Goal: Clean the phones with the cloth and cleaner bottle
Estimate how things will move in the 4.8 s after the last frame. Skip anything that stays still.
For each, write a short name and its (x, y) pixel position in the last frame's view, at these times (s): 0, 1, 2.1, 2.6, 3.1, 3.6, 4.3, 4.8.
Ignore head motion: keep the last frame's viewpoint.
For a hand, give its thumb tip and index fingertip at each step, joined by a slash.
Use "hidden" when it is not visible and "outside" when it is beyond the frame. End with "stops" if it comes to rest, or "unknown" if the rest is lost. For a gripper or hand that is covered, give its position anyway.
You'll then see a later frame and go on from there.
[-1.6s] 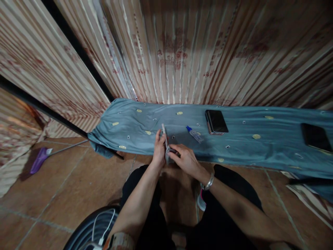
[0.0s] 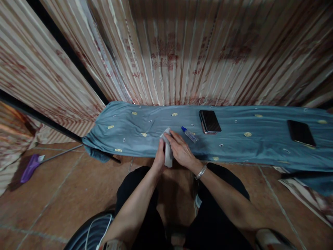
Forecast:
white smartphone: (168, 151) (168, 149) (169, 152) (164, 148) (161, 145) (158, 143) (161, 143) (168, 147)
small grey cleaning cloth: (165, 135) (171, 135) (167, 134) (162, 140) (156, 152) (162, 155) (172, 151) (173, 139)
left hand: (162, 139)/(171, 136) (169, 140)/(172, 141) (165, 139)/(171, 136) (157, 137)/(169, 136) (150, 136)/(164, 137) (151, 136)/(161, 133) (154, 137)/(162, 133) (162, 139)/(169, 137)
right hand: (172, 144)/(163, 135) (175, 139)/(169, 130) (171, 145)/(166, 134) (165, 153)/(158, 142) (162, 162)/(152, 154) (168, 163)/(158, 161) (175, 154)/(168, 151) (177, 143)/(171, 137)

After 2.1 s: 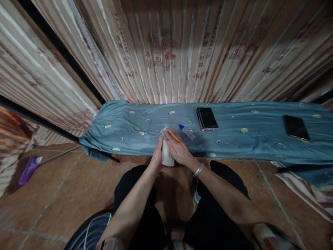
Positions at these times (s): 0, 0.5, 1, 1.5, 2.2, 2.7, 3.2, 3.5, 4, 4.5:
white smartphone: (166, 149) (162, 145) (159, 143) (156, 141) (158, 141) (165, 144) (170, 148) (171, 151) (171, 150) (168, 147)
small grey cleaning cloth: (164, 132) (159, 138) (153, 149) (159, 152) (169, 148) (171, 137) (172, 130) (169, 131) (174, 132) (174, 134)
left hand: (162, 137)/(168, 134) (154, 134)/(166, 134) (147, 134)/(161, 134) (148, 134)/(158, 131) (151, 134)/(159, 131) (159, 137)/(167, 135) (165, 140)/(173, 138) (168, 142)/(175, 141) (168, 141)/(175, 140) (164, 139)/(170, 139)
right hand: (169, 142)/(163, 132) (162, 151)/(155, 140) (159, 159)/(149, 152) (165, 160)/(155, 159) (172, 152)/(165, 149) (175, 140)/(169, 134) (175, 135)/(170, 129) (174, 136)/(167, 129) (176, 134)/(170, 131) (174, 138)/(170, 130)

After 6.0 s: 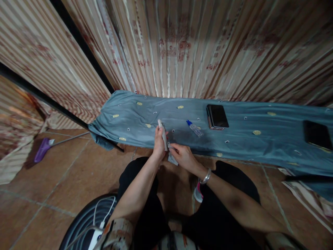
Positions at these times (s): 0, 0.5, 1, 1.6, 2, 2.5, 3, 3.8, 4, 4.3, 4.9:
white smartphone: (163, 136) (171, 141) (176, 146) (168, 137) (163, 138) (168, 140) (172, 143) (172, 140) stops
small grey cleaning cloth: (172, 156) (179, 138) (176, 129) (166, 144) (165, 151) (174, 138) (178, 128) (175, 123) (176, 124) (172, 125) (175, 119)
left hand: (160, 128)/(162, 124) (165, 131)/(174, 129) (174, 135)/(180, 136) (164, 131)/(172, 130) (156, 128)/(167, 127) (162, 130)/(173, 130) (168, 133)/(177, 132) (166, 130)/(175, 128) (166, 127)/(175, 125) (168, 127)/(177, 124) (168, 127)/(174, 125)
right hand: (170, 149)/(167, 152) (179, 134)/(176, 132) (183, 135)/(174, 128) (172, 148)/(162, 143) (172, 154)/(161, 153) (180, 146)/(170, 138) (183, 137)/(176, 128) (181, 131)/(173, 123) (182, 132)/(174, 123) (178, 136)/(169, 127) (179, 129)/(173, 118)

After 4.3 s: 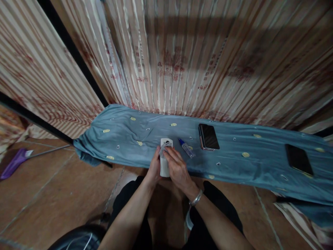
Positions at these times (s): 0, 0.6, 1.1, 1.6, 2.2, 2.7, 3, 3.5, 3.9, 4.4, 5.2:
white smartphone: (165, 158) (164, 159) (156, 157) (159, 164) (154, 157) (157, 159) (157, 157) (157, 156) (165, 162) (171, 168) (171, 171)
small grey cleaning cloth: (164, 147) (168, 140) (158, 147) (158, 148) (150, 168) (154, 176) (161, 174) (169, 168) (173, 158) (177, 150) (172, 152)
left hand: (161, 147)/(170, 144) (160, 148)/(167, 145) (150, 147)/(160, 145) (151, 151)/(162, 146) (144, 149)/(157, 146) (149, 149)/(160, 146) (149, 147)/(160, 144) (150, 147)/(162, 143) (159, 151)/(170, 150) (169, 157)/(177, 158) (172, 161)/(177, 159)
right hand: (170, 160)/(161, 150) (172, 150)/(166, 139) (163, 159)/(155, 149) (162, 158)/(155, 147) (157, 176)/(144, 172) (162, 185)/(149, 183) (168, 180)/(157, 181) (176, 169)/(167, 169) (178, 160)/(172, 157) (181, 155)/(174, 148) (177, 157)/(170, 152)

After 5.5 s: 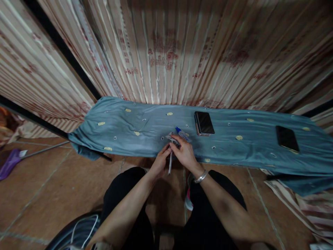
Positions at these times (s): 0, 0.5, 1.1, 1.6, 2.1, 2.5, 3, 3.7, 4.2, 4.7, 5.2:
white smartphone: (171, 157) (174, 154) (170, 154) (169, 154) (168, 153) (169, 154) (165, 153) (161, 149) (158, 148) (154, 145) (157, 145)
small grey cleaning cloth: (171, 138) (177, 136) (173, 136) (172, 137) (170, 137) (167, 136) (161, 142) (157, 153) (155, 158) (160, 156) (164, 151)
left hand: (172, 148)/(173, 143) (167, 145)/(172, 144) (161, 143)/(174, 142) (161, 143)/(173, 143) (159, 142)/(172, 140) (161, 143)/(173, 139) (157, 140)/(171, 139) (150, 141)/(166, 141) (147, 141)/(163, 139) (149, 139)/(158, 138) (151, 139)/(161, 139)
right hand: (171, 143)/(168, 136) (177, 139)/(174, 135) (176, 141)/(170, 137) (178, 141)/(170, 136) (174, 142)/(167, 136) (172, 143)/(164, 137) (167, 149)/(159, 142) (159, 157)/(154, 155) (158, 162)/(154, 164) (163, 160)/(160, 162) (165, 153)/(164, 153)

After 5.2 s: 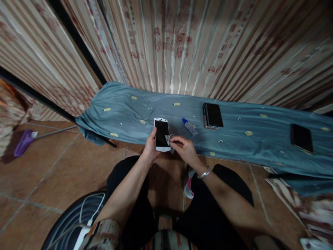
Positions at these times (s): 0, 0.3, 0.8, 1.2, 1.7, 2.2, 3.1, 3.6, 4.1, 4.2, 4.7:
white smartphone: (162, 134) (166, 137) (172, 142) (174, 145) (173, 143) (168, 143) (174, 144) (171, 142) (168, 137) (166, 135) (162, 130)
small grey cleaning cloth: (170, 141) (172, 136) (180, 128) (179, 128) (177, 127) (170, 131) (178, 129) (184, 134) (177, 136) (175, 138) (172, 141)
left hand: (157, 127)/(167, 128) (162, 130)/(171, 129) (168, 134)/(177, 135) (171, 137)/(180, 139) (178, 147)/(179, 143) (173, 145)/(174, 142) (182, 147)/(180, 144) (175, 136)/(177, 138) (165, 127)/(172, 130) (162, 126)/(170, 129) (157, 121)/(167, 125)
right hand: (171, 143)/(169, 142) (173, 138)/(172, 137) (181, 131)/(179, 128) (182, 131)/(177, 128) (182, 132)/(173, 126) (171, 143)/(162, 137) (182, 130)/(176, 127) (180, 128)/(180, 125) (174, 129)/(175, 127) (172, 131)/(172, 129) (169, 135)/(168, 134)

